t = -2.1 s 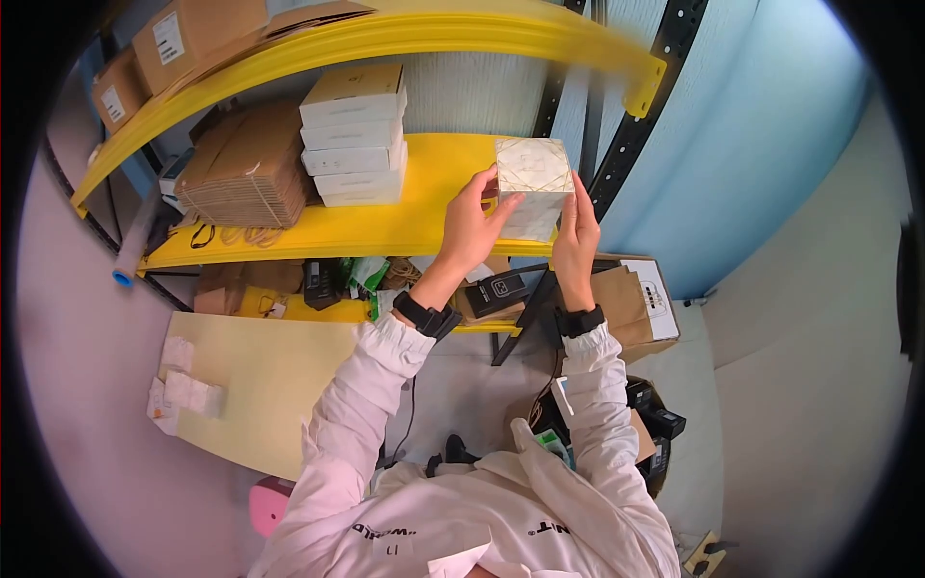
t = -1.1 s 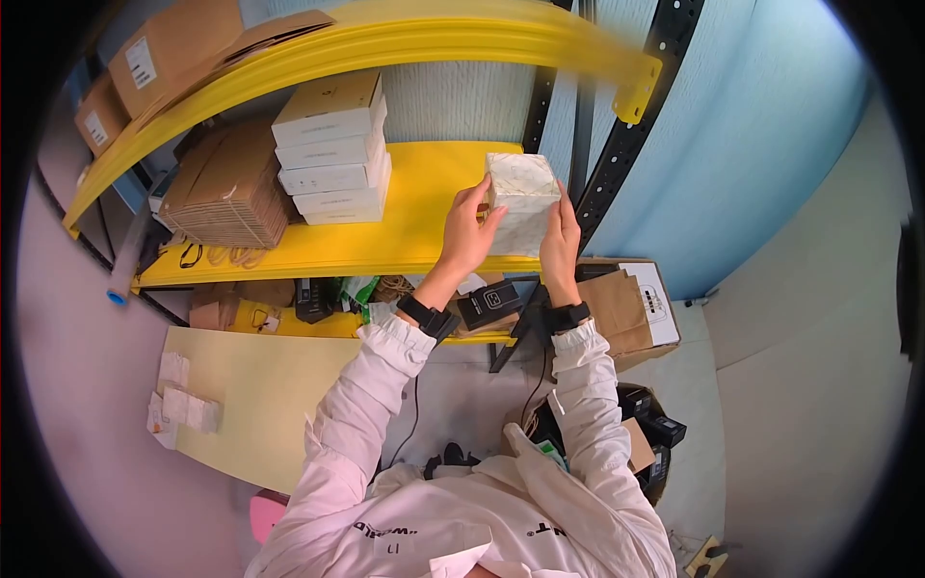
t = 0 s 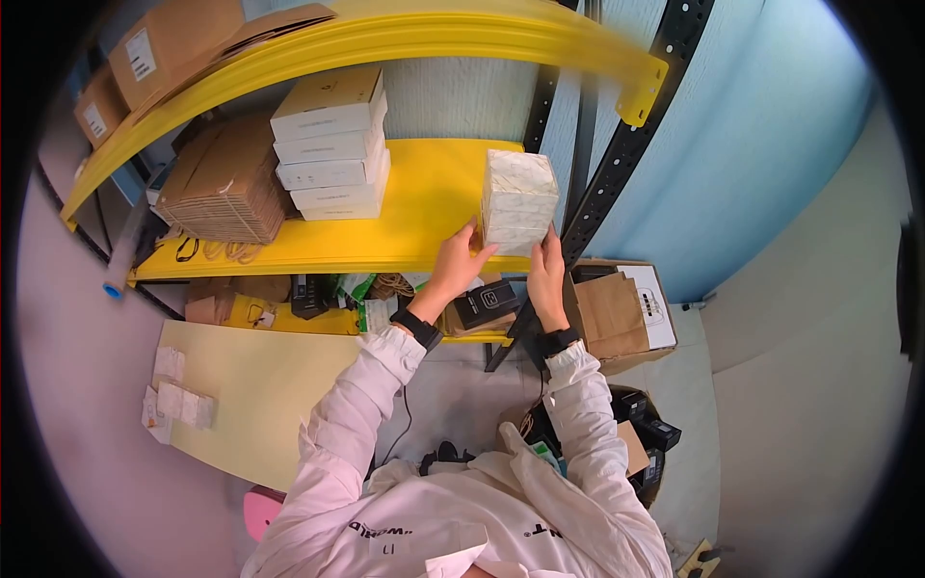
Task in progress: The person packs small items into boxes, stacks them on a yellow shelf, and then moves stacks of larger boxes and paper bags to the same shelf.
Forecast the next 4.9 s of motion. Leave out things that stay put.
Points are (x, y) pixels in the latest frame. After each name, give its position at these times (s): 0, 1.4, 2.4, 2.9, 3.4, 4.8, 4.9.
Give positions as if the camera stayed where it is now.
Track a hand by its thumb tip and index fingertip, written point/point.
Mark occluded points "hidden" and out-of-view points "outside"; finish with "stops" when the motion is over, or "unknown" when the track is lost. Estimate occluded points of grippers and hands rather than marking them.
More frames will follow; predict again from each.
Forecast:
white marbled box with gold lines: (169, 399) (169, 399) (169, 399) (172, 398) (172, 400) (259, 398) (265, 399)
white marbled box with gold lines: (192, 407) (192, 407) (192, 407) (192, 407) (194, 407) (283, 407) (291, 409)
left hand: (494, 242)/(482, 215) (333, 349)/(335, 341) (163, 416)/(170, 423) (161, 405)/(170, 410) (167, 406)/(175, 408) (247, 409)/(253, 405) (254, 411)/(259, 409)
right hand: (539, 241)/(549, 220) (388, 352)/(382, 336) (235, 430)/(240, 424) (209, 432)/(217, 424) (201, 421)/(213, 414) (309, 416)/(312, 423) (318, 416)/(320, 422)

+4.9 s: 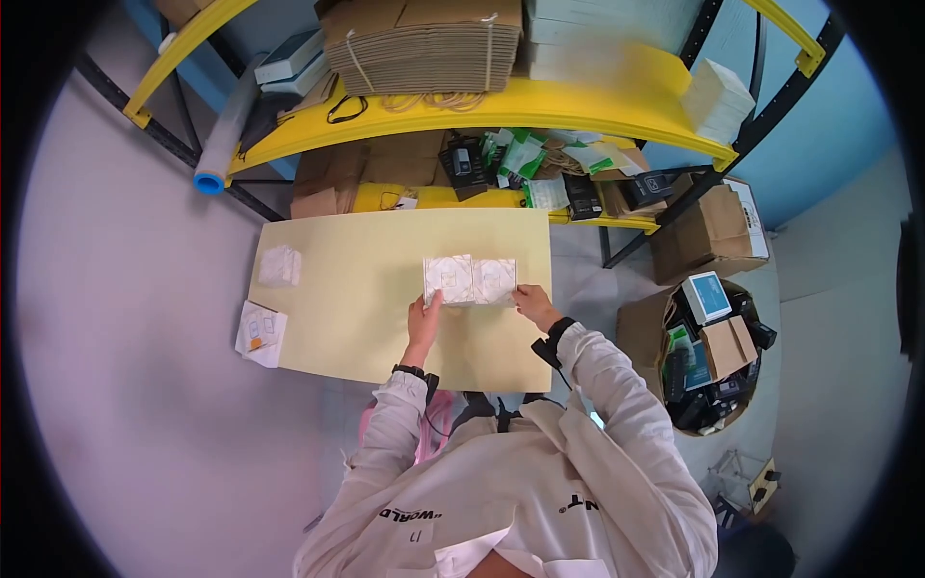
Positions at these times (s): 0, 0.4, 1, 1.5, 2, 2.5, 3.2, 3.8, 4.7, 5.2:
white marbled box with gold lines: (448, 277) (471, 275) (476, 273) (476, 260) (535, 201) (647, 138) (735, 78) (730, 68) stops
white marbled box with gold lines: (494, 280) (523, 277) stops
left hand: (439, 291)/(433, 293) (464, 288)/(457, 289) (469, 286)/(458, 280) (467, 273)/(460, 267) (526, 213)/(508, 198) (656, 146)/(636, 133) (765, 105)/(747, 81) (747, 92)/(735, 65) (738, 90)/(725, 70) (716, 117)/(711, 97)
right hand: (510, 292)/(509, 299) (533, 289)/(532, 294) (499, 294)/(496, 280) (501, 284)/(500, 261) (572, 240)/(574, 210) (690, 183)/(694, 155) (769, 118)/(774, 102) (768, 98)/(770, 87) (757, 100)/(760, 90) (764, 127)/(778, 115)

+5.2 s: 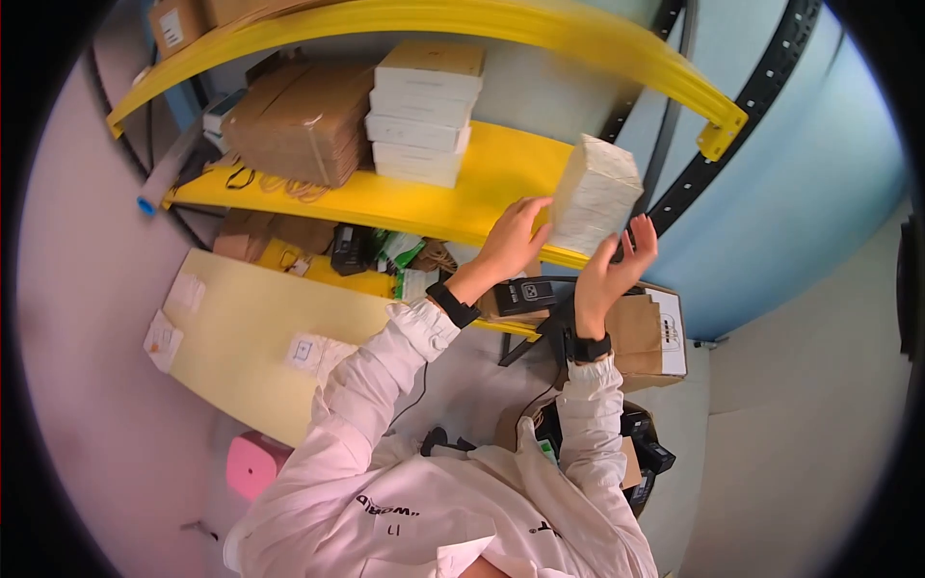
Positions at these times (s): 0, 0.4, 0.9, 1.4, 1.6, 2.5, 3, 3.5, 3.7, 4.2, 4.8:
white marbled box with gold lines: (337, 358) (337, 358) (337, 358) (337, 358) (334, 363) (337, 358) (387, 297) (531, 205) (584, 181) (627, 156) (623, 151)
left hand: (546, 226)/(546, 200) (397, 290)/(398, 279) (311, 364)/(310, 358) (324, 390)/(319, 376) (326, 391)/(321, 375) (330, 376)/(326, 366) (364, 318)/(367, 296) (499, 236)/(493, 206) (557, 221)/(547, 181) (608, 183)/(593, 145) (613, 169)/(597, 136)
right hand: (612, 237)/(642, 219) (478, 288)/(485, 274) (365, 359)/(369, 347) (355, 380)/(368, 367) (356, 378)/(368, 366) (354, 367)/(366, 352) (415, 324)/(430, 297) (553, 257)/(576, 221) (609, 229)/(626, 198) (654, 194)/(661, 170) (648, 182)/(651, 163)

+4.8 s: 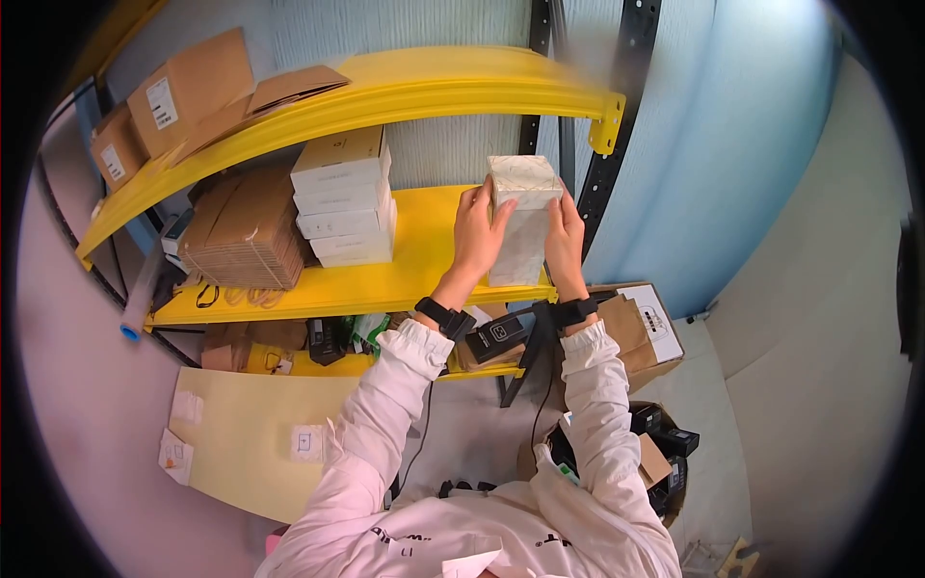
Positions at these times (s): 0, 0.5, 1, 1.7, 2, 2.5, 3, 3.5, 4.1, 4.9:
white marbled box with blue labels: (306, 442) (306, 442) (306, 442) (306, 442) (306, 442) (306, 442) (306, 442) (306, 440) (294, 386) (520, 192)
left hand: (514, 202)/(493, 175) (510, 203)/(492, 181) (503, 208)/(488, 185) (497, 217)/(478, 189) (449, 283)/(441, 258) (323, 423)/(317, 414) (299, 458)/(285, 455) (296, 454)/(295, 455) (280, 407)/(277, 393) (494, 223)/(480, 203)
right hand: (554, 200)/(553, 180) (551, 202)/(553, 183) (552, 206)/(555, 187) (547, 220)/(567, 193) (518, 275)/(534, 238) (375, 397)/(369, 380) (330, 463)/(329, 451) (323, 458)/(319, 448) (318, 416)/(318, 390) (553, 237)/(569, 202)

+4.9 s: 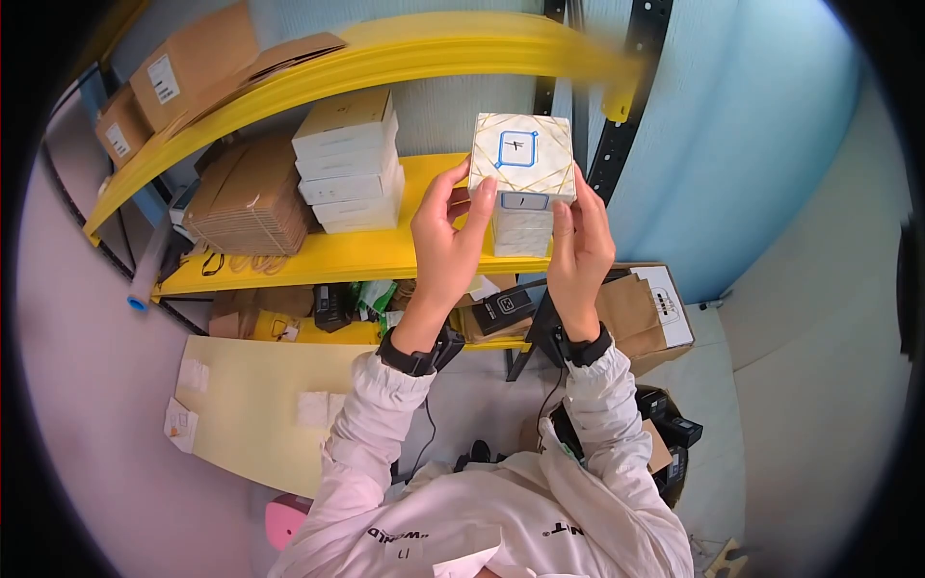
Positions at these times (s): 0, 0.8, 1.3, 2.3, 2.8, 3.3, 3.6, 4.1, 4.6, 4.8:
white marbled box with blue labels: (522, 156) (539, 112) (534, 120) (534, 136) stops
left hand: (490, 187)/(478, 166) (520, 133)/(503, 111) (515, 143)/(499, 115) (492, 189)/(479, 167) (400, 326)/(401, 319) (337, 419)/(327, 414) (335, 428)/(326, 423) (339, 433)/(331, 423) (343, 431)/(339, 431) (345, 429)/(341, 427)
right hand: (556, 205)/(574, 167) (574, 142)/(581, 118) (563, 145)/(570, 126) (563, 199)/(592, 164) (453, 324)/(449, 314) (381, 413)/(381, 406) (366, 430)/(369, 418) (359, 429)/(358, 422) (364, 420)/(370, 421) (368, 417)/(376, 414)

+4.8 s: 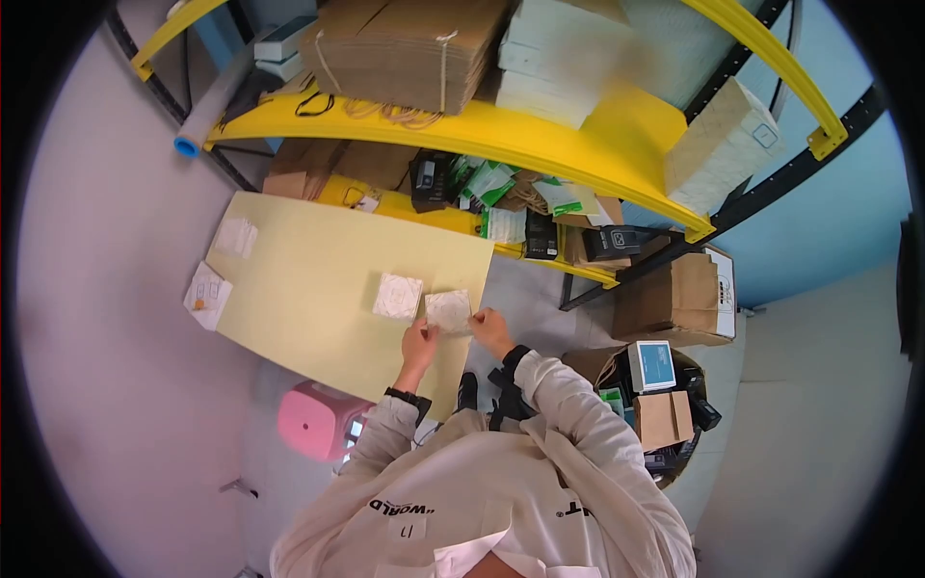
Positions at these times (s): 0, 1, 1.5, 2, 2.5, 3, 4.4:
white marbled box with gold lines: (448, 311) (647, 189) (774, 166) (790, 123) (775, 109) (768, 105) (766, 105)
left hand: (437, 326)/(428, 323) (609, 203)/(600, 173) (761, 183)/(750, 146) (782, 149)/(775, 104) (774, 123)/(764, 84) (771, 120)/(759, 83) (718, 169)/(696, 133)
right hand: (467, 317)/(473, 316) (651, 241)/(676, 202) (780, 217)/(805, 194) (805, 171)/(819, 156) (798, 143)/(801, 130) (791, 142)/(793, 128) (729, 195)/(739, 179)

